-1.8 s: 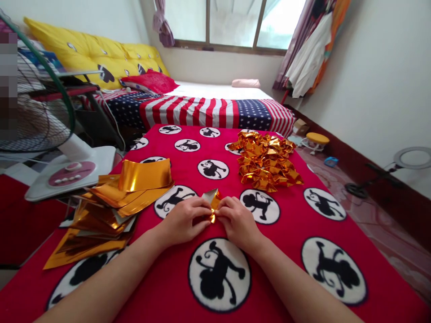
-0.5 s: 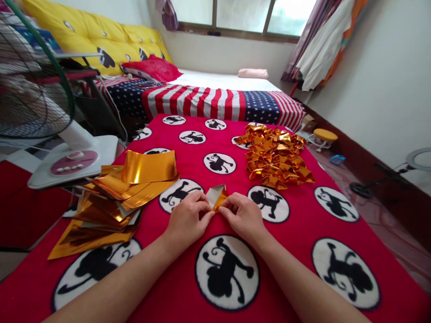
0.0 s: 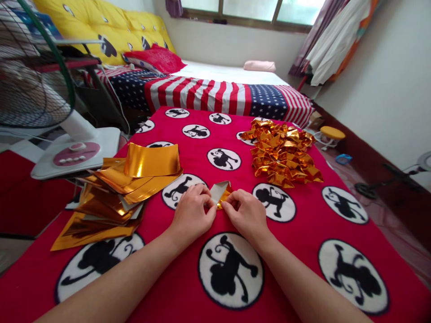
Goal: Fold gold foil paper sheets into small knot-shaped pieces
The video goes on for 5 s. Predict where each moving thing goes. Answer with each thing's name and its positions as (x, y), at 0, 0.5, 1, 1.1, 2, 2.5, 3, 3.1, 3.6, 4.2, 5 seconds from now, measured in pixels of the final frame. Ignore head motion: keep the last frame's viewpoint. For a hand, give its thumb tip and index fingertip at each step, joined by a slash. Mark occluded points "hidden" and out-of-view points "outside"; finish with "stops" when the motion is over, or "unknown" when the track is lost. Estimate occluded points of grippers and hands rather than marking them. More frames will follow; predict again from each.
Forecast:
left hand: (214, 204)/(212, 211) (214, 204)/(212, 210) (214, 205)/(215, 205) (214, 205)/(216, 206) (213, 206)/(218, 207) (199, 198)/(212, 197) (213, 211)/(216, 214) (214, 215)/(215, 217) (215, 213)/(219, 215) (214, 206)/(214, 210) (214, 206)/(218, 210)
right hand: (225, 202)/(228, 207) (224, 202)/(228, 206) (224, 202)/(225, 203) (223, 202)/(222, 203) (225, 205)/(219, 203) (229, 201)/(220, 205) (225, 204)/(220, 205) (224, 205)/(220, 205) (223, 209)/(219, 206) (224, 210)/(219, 207) (219, 217)/(217, 208)

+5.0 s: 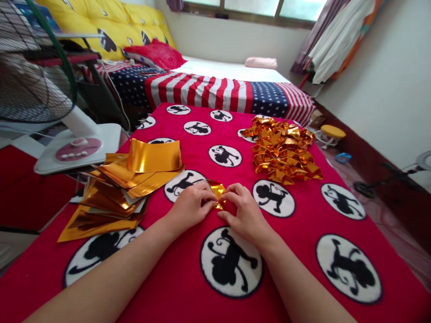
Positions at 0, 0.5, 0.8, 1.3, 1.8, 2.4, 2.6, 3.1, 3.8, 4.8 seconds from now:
left hand: (215, 201)/(219, 205) (195, 184)/(200, 186) (204, 195)/(208, 185) (210, 196)/(215, 198) (209, 198)/(213, 197) (210, 196)/(214, 198) (210, 196)/(214, 199) (210, 195)/(214, 196) (213, 186)/(211, 192) (214, 186)/(211, 188)
right hand: (220, 212)/(218, 204) (232, 197)/(224, 200) (235, 195)/(226, 198) (233, 198)/(226, 199) (232, 197)/(227, 200) (230, 198)/(227, 201) (230, 198)/(227, 201) (230, 198)/(227, 201) (230, 190)/(228, 195) (230, 189)/(230, 193)

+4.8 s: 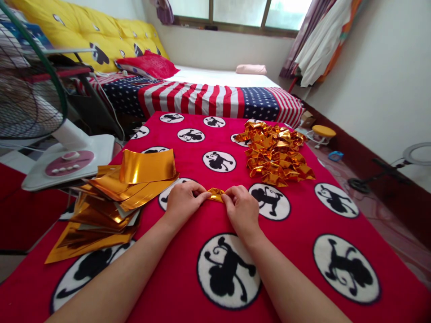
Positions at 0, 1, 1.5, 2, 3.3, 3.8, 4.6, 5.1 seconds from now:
small folded gold foil paper: (215, 195) (217, 193) (218, 193) (217, 193) (216, 200) (212, 205) (216, 200) (219, 197)
left hand: (209, 193)/(206, 195) (211, 197)/(207, 200) (211, 196)/(207, 200) (210, 194)/(206, 199) (213, 196)/(213, 195) (210, 199)/(211, 204) (214, 201)/(215, 193) (212, 198)/(214, 198)
right hand: (225, 195)/(226, 199) (227, 195)/(226, 197) (228, 193)/(229, 196) (228, 193)/(228, 195) (223, 197)/(222, 201) (218, 203)/(215, 206) (222, 198)/(221, 202) (227, 194)/(226, 200)

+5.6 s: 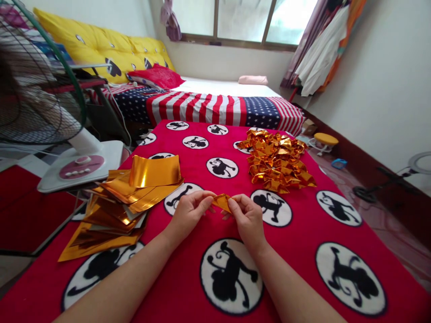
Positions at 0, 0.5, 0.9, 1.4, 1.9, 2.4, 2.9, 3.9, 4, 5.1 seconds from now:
small folded gold foil paper: (222, 202) (216, 202) (218, 206) (218, 214) (217, 213) (216, 218) stops
left hand: (214, 198)/(218, 197) (213, 200)/(212, 201) (217, 203)/(216, 203) (216, 202)/(210, 191) (221, 204)/(220, 202) (223, 210)/(220, 205) (223, 209)/(222, 203) (222, 212)/(224, 210) (222, 212)/(225, 211) (222, 212)/(223, 206)
right hand: (229, 200)/(228, 205) (227, 201)/(227, 206) (225, 203)/(224, 207) (219, 208)/(220, 212) (222, 205)/(224, 210) stops

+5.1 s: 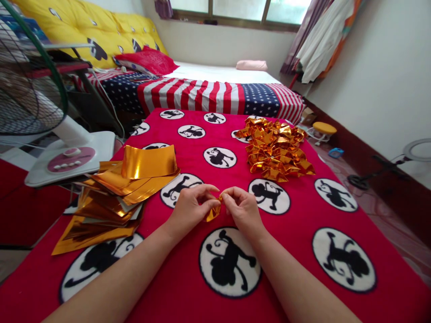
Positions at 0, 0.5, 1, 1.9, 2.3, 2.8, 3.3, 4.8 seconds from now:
small folded gold foil paper: (213, 210) (211, 211) (215, 209) (223, 201) (228, 198) (217, 214) (213, 187) (215, 194)
left hand: (220, 201)/(221, 195) (222, 199)/(220, 202) (222, 198)/(222, 201) (219, 198)/(214, 208) (217, 202)/(223, 199) (223, 206)/(221, 211) (214, 190)/(211, 192) (213, 196)/(214, 190)
right hand: (222, 194)/(221, 200) (222, 195)/(220, 199) (224, 191)/(224, 196) (235, 187)/(235, 192) (240, 183)/(239, 189) (226, 192)/(225, 196) (221, 194)/(221, 195) (227, 191)/(225, 195)

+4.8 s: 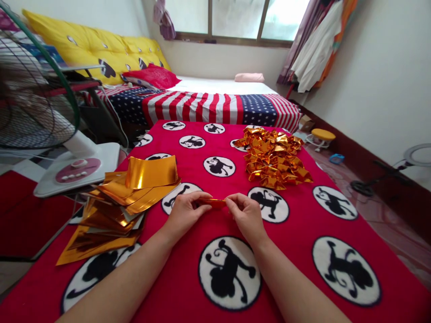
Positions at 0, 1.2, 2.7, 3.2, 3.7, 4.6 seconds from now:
left hand: (212, 205)/(213, 199) (212, 203)/(214, 199) (211, 198)/(213, 188) (210, 203)/(220, 194) (204, 202)/(203, 207) (211, 196)/(205, 207)

